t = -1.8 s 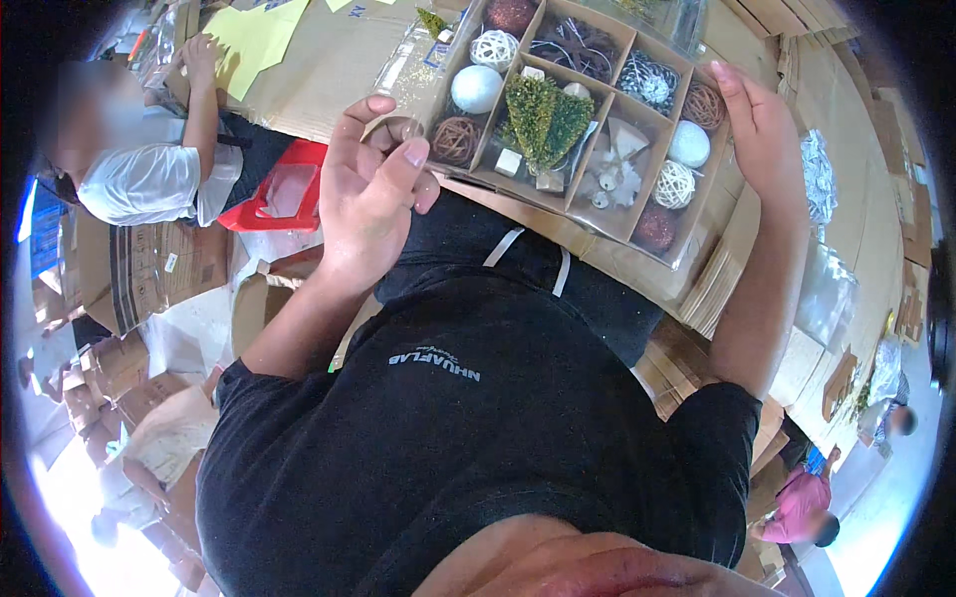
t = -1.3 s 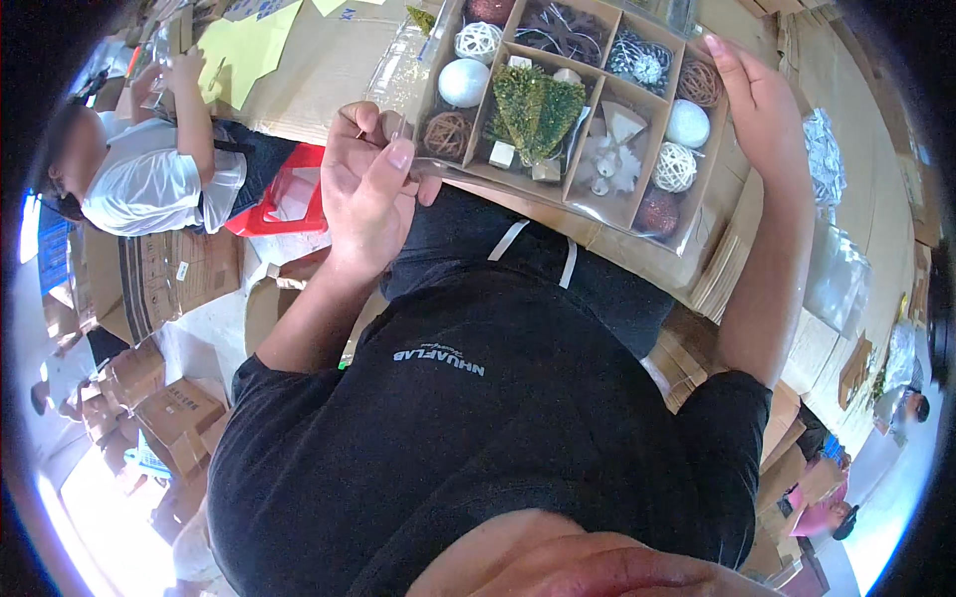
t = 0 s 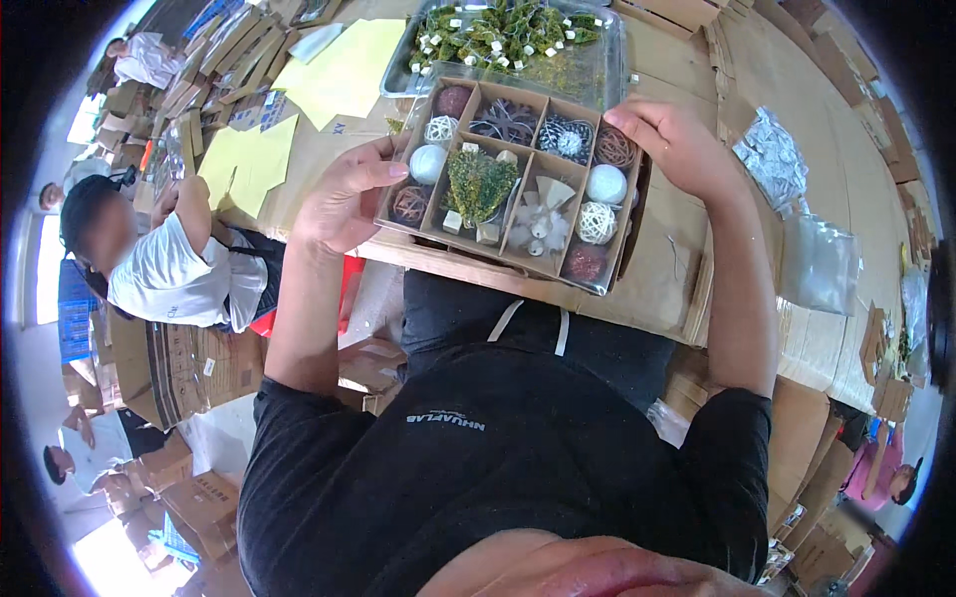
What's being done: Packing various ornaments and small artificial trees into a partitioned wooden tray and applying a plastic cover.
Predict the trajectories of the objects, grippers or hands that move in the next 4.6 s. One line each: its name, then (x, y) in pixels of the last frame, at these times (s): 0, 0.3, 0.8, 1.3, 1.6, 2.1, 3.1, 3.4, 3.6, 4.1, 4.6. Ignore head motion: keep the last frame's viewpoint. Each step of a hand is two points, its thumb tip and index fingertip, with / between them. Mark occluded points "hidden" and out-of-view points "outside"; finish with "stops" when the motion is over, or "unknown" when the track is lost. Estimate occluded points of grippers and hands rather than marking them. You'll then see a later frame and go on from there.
partitioned tray of ornaments: (514, 179) (516, 183) (513, 182) (510, 186) (511, 184) (511, 185) (521, 174) (499, 139) (469, 128) (302, 136) (321, 136)
clear plastic cover: (512, 179) (514, 183) (512, 182) (508, 185) (510, 183) (508, 184) (520, 170) (495, 137) (466, 122) (299, 132) (317, 133)
partitioned tray of ornaments: hidden hidden hidden hidden hidden hidden (510, 252) (510, 252) (510, 252) (510, 252) (522, 199)
left hand: (399, 158)/(429, 139) (403, 136)/(435, 142) (402, 117)/(423, 122) (411, 107)/(432, 111) (372, 90)/(408, 94) (435, 106)/(440, 115) (430, 168)/(427, 159) (380, 125)/(396, 112) (333, 143)/(358, 133) (278, 162)/(283, 165) (410, 219)/(440, 204)
right hand: (615, 118)/(618, 126) (613, 115)/(619, 125) (578, 112)/(616, 143) (571, 117)/(603, 128) (572, 121)/(600, 133) (566, 115)/(598, 116) (610, 174)/(642, 185) (643, 154)/(646, 146) (657, 154)/(631, 138) (650, 215)/(644, 208) (647, 216)/(634, 217)

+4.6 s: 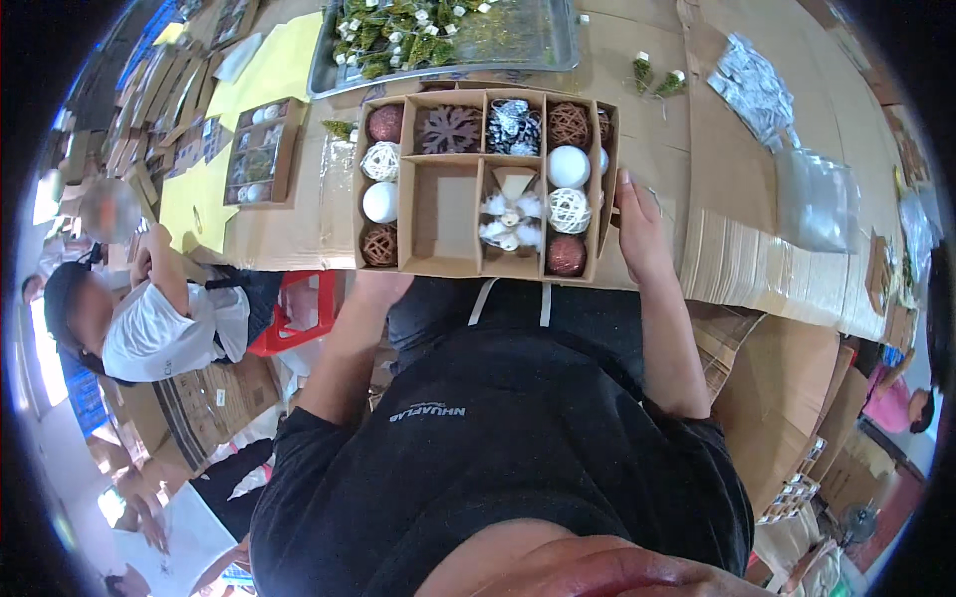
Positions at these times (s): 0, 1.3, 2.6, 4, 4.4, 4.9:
partitioned tray of ornaments: (478, 185) (529, 207) (539, 183) stops
bunch of small artificial trees: (657, 78) (663, 83) (471, 135) (504, 198) (515, 225) (515, 225)
left hand: (371, 219)/(399, 195) (424, 228)/(421, 219) (462, 126)/(528, 115) (548, 291)/(553, 230) (390, 192)/(385, 195) (395, 194)/(392, 202)
right hand: (625, 173)/(612, 173) (712, 51)/(704, 59) (618, 112)/(603, 84) (526, 187)/(533, 176) (457, 40)/(468, 39) (445, 67)/(458, 60)

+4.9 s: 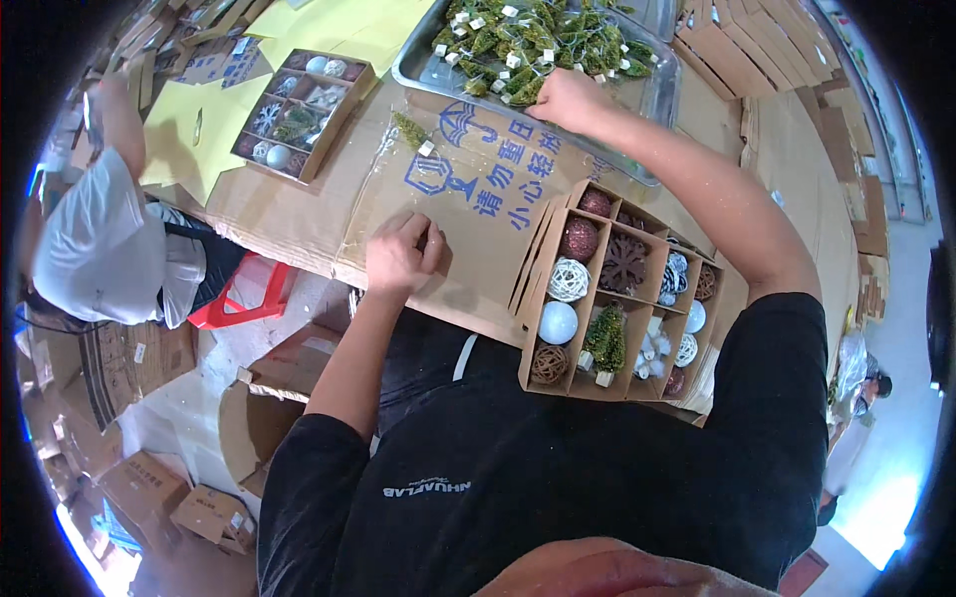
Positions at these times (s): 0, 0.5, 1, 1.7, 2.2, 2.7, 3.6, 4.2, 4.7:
bunch of small artificial trees: hidden hidden hidden (576, 26) (590, 96) (680, 136) (740, 208) (710, 383) (792, 327)
left hand: (435, 226)/(427, 231) (437, 225)/(426, 231) (431, 227)/(423, 232) (434, 221)/(425, 225) (595, 93)/(540, 41) (678, 155)/(668, 93) (783, 219)/(776, 119) (719, 411)/(740, 290) (770, 277)/(806, 264)
right hand: (533, 113)/(546, 111) (561, 73)/(566, 77) outside outside outside (753, 53)/(730, 63) (827, 192)/(815, 189) (825, 294)/(820, 263) unknown

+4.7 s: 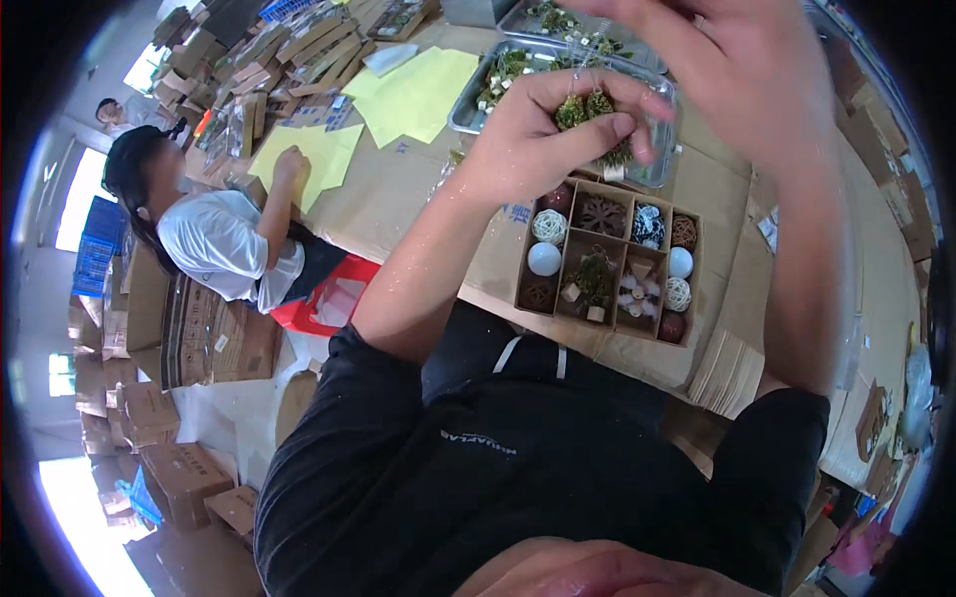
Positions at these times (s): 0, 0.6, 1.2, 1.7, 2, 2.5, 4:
bunch of small artificial trees: (593, 125) (568, 220) (586, 255) (594, 259) (598, 276) (597, 289) (581, 271)
small white desiccant packet: hidden hidden hidden hidden hidden (781, 224) (615, 272)
left hand: (614, 133)/(648, 115) (590, 221)/(567, 138) (555, 254)/(608, 222) (536, 304)/(615, 226) (559, 376)/(600, 271) (551, 364)/(599, 266) (575, 328)/(590, 288)
right hand: outside/(582, 3) (587, 248)/(599, 225) (627, 262)/(630, 236) (593, 311)/(598, 289) (582, 339)/(590, 325) (772, 218)/(780, 219) (633, 324)/(618, 300)

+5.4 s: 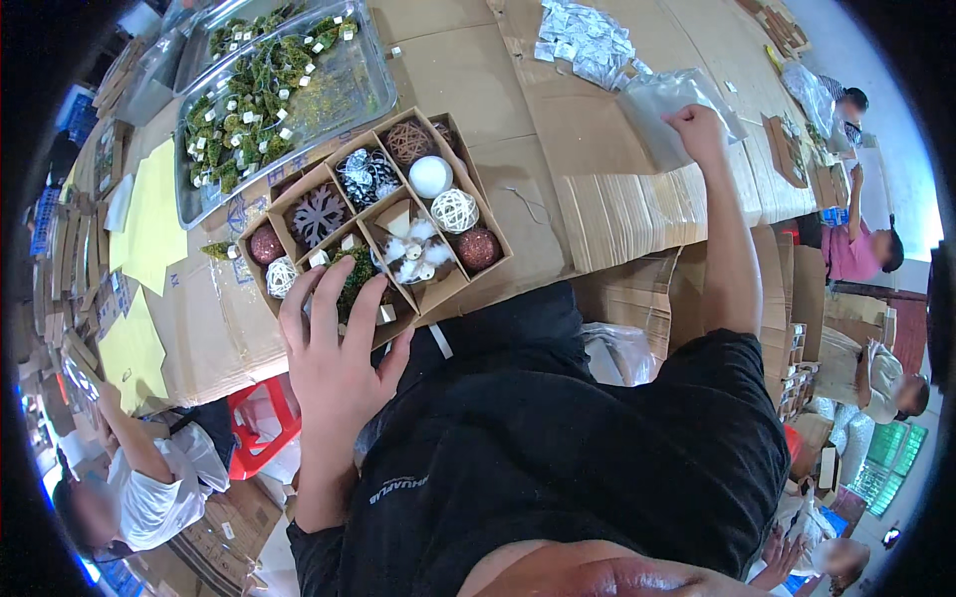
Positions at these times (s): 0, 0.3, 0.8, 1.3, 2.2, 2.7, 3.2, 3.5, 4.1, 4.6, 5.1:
partitioned tray of ornaments: (376, 231) (376, 231) (376, 231) (376, 231) (376, 231) (376, 231) (376, 231) (376, 231) (376, 231) (374, 251) (370, 255)
bunch of small artificial trees: (353, 273) (353, 273) (353, 273) (353, 273) (353, 273) (353, 273) (353, 273) (353, 273) (353, 273) (360, 290) (353, 295)
clear plastic cover: (675, 116) (675, 116) (675, 116) (675, 116) (714, 119) (703, 116) (688, 20) (375, 242) (357, 234) (378, 250) (372, 255)
left hand: (396, 325)/(379, 280) (397, 329)/(379, 283) (399, 325)/(382, 280) (399, 323)/(381, 280) (398, 329)/(381, 275) (400, 328)/(383, 273) (340, 357)/(259, 273) (241, 311)/(210, 222) (263, 280)/(213, 249) (270, 280)/(254, 258) (320, 354)/(275, 317)
right hand: (669, 113)/(680, 124) (667, 114)/(672, 124) (668, 117)/(670, 127) (673, 127)/(672, 132) (708, 112)/(709, 114) (719, 94)/(717, 99) (814, 70)/(784, 46) (547, 98)/(521, 114) (474, 124)/(466, 137) (458, 141)/(458, 141) (478, 155)/(467, 135)

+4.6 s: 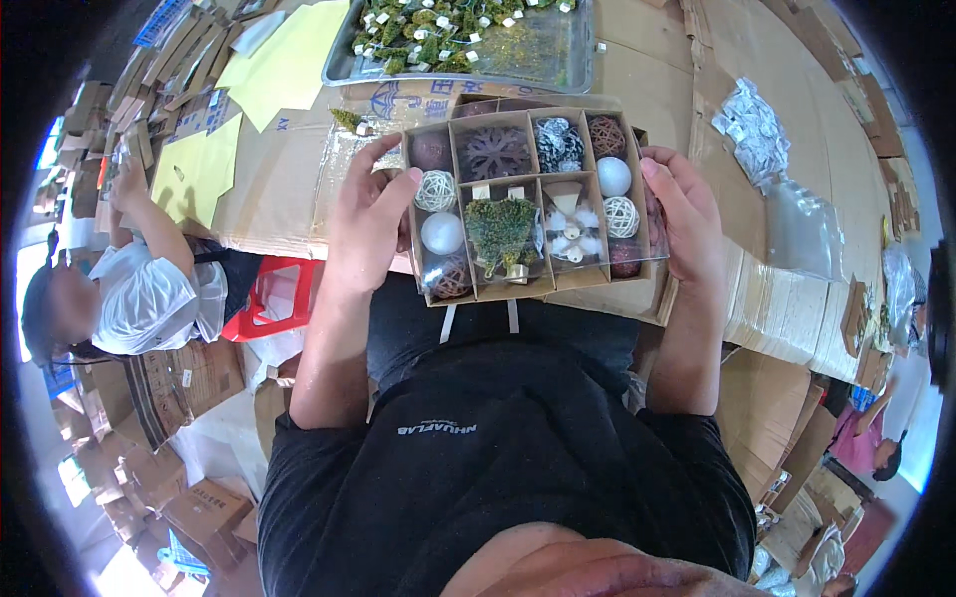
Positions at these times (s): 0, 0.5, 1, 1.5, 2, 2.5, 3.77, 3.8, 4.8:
partitioned tray of ornaments: (524, 201) (525, 203) (533, 202) (541, 201) (544, 199) (539, 199) (528, 201) (528, 200) (359, 103)
bunch of small artificial trees: (500, 227) (498, 228) (504, 222) (507, 215) (511, 209) (514, 215) (506, 221) (507, 220) (325, 130)
clear plastic cover: (533, 203) (533, 204) (544, 204) (549, 203) (547, 191) (537, 197) (529, 200) (529, 199) (357, 95)
left hand: (415, 168)/(402, 142) (430, 261)/(397, 204) (420, 241)/(404, 203) (407, 231)/(402, 197) (412, 255)/(414, 195) (413, 252)/(410, 211) (432, 228)/(440, 220) (433, 228)/(441, 219) (267, 186)/(289, 174)
right hand: (647, 158)/(639, 156) (663, 180)/(650, 157) (625, 286)/(666, 181) (618, 302)/(670, 220) (628, 296)/(696, 216) (607, 282)/(638, 239) (601, 271)/(636, 239) (603, 269)/(637, 239) (740, 249)/(734, 238)

